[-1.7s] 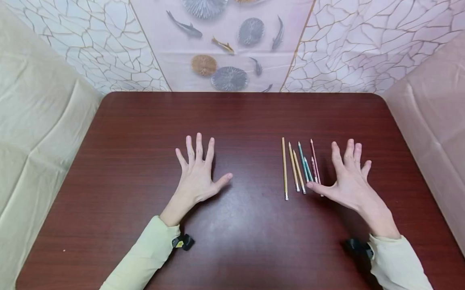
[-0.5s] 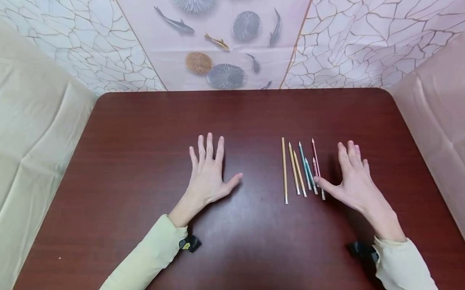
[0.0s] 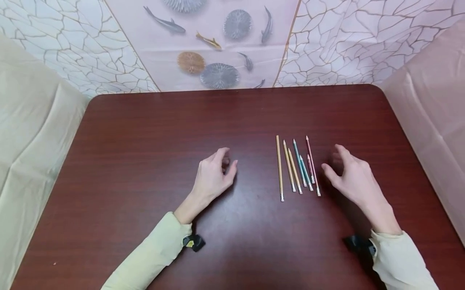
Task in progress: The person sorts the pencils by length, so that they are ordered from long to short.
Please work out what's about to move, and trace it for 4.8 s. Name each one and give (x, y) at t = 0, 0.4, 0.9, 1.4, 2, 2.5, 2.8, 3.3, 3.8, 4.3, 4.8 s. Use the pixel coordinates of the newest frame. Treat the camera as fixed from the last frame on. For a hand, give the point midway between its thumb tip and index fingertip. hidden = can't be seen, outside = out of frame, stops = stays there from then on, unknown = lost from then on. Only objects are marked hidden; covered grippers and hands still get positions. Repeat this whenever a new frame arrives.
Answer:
long red pencil: (312, 165) (312, 165) (312, 165) (312, 165) (312, 165) (312, 165) (312, 165) (315, 166) (317, 167) (320, 169) (323, 169)
left hand: (237, 156) (253, 155) (270, 157) (280, 159) (286, 159) (288, 161) (288, 162) (287, 164) (286, 163) (285, 163) (284, 159)
right hand: (332, 156) (332, 157) (329, 160) (327, 163) (325, 163) (323, 163) (322, 164) (322, 166) (323, 168) (325, 170) (326, 172)

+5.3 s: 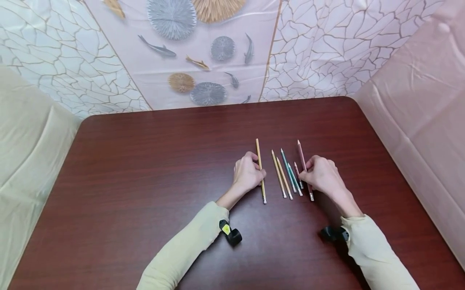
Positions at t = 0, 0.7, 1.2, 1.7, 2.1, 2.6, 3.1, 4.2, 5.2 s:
long unsharpened yellow pencil: (261, 171) (249, 172) (238, 174) (229, 174) (226, 175) (218, 175) (211, 176) (195, 178) (193, 180)
long red pencil: (305, 170) (290, 169) (273, 170) (258, 170) (250, 172) (240, 172) (233, 174) (212, 177) (199, 181)
left hand: (265, 164) (254, 165) (242, 166) (234, 167) (230, 167) (223, 169) (215, 170) (199, 171) (198, 173)
right hand: (308, 172) (295, 171) (279, 171) (263, 171) (256, 172) (245, 173) (237, 175) (216, 179) (208, 184)

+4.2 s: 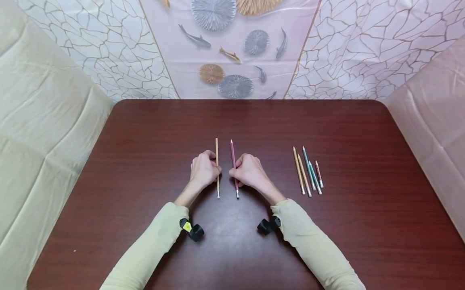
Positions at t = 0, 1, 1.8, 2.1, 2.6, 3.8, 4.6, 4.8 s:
long red pencil: (235, 168) (222, 171) stops
right hand: (239, 170) (230, 175) (226, 172) (226, 172) (225, 172) (226, 173) (240, 169) (248, 167)

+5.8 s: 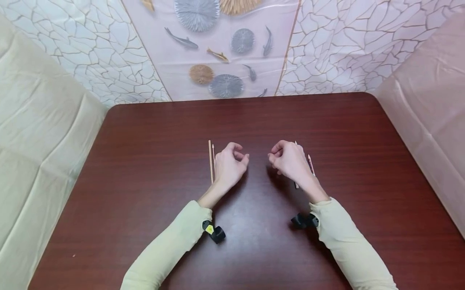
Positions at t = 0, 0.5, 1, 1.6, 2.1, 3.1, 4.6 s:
left hand: (249, 152) (265, 152) (280, 155) (291, 159) (295, 161) (295, 161) (299, 165)
right hand: (275, 154) (293, 155) (308, 156) (312, 159) (311, 159) (309, 160) (308, 162)

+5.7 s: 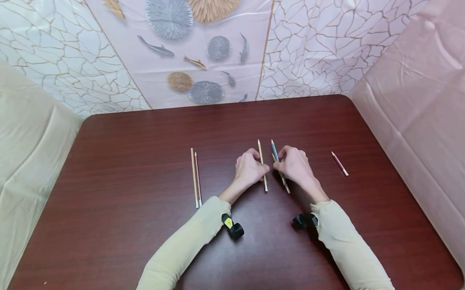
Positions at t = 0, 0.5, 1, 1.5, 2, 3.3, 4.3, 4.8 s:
sharpened yellow pencil: (262, 165) (250, 165) (241, 166) (231, 168) (220, 170) (207, 178) stops
long teal pencil: (278, 162) (269, 162) (258, 164) (246, 167) (235, 170) (219, 178) (214, 181) (212, 182)
left hand: (267, 162) (255, 162) (247, 163) (237, 164) (226, 167) (214, 179) stops
right hand: (283, 161) (274, 161) (263, 162) (251, 165) (242, 168) (228, 176) (223, 179) (221, 178)

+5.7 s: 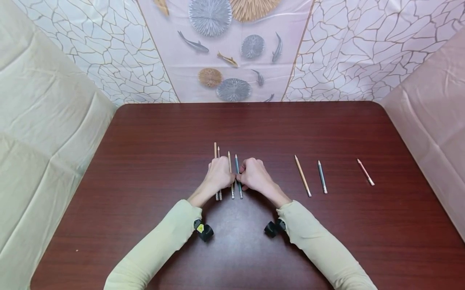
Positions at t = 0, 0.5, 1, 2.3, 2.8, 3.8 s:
left hand: (235, 175) (235, 175) (234, 175) (261, 173) (275, 167) (302, 169)
right hand: (244, 175) (244, 175) (243, 175) (267, 172) (288, 168) (339, 166)

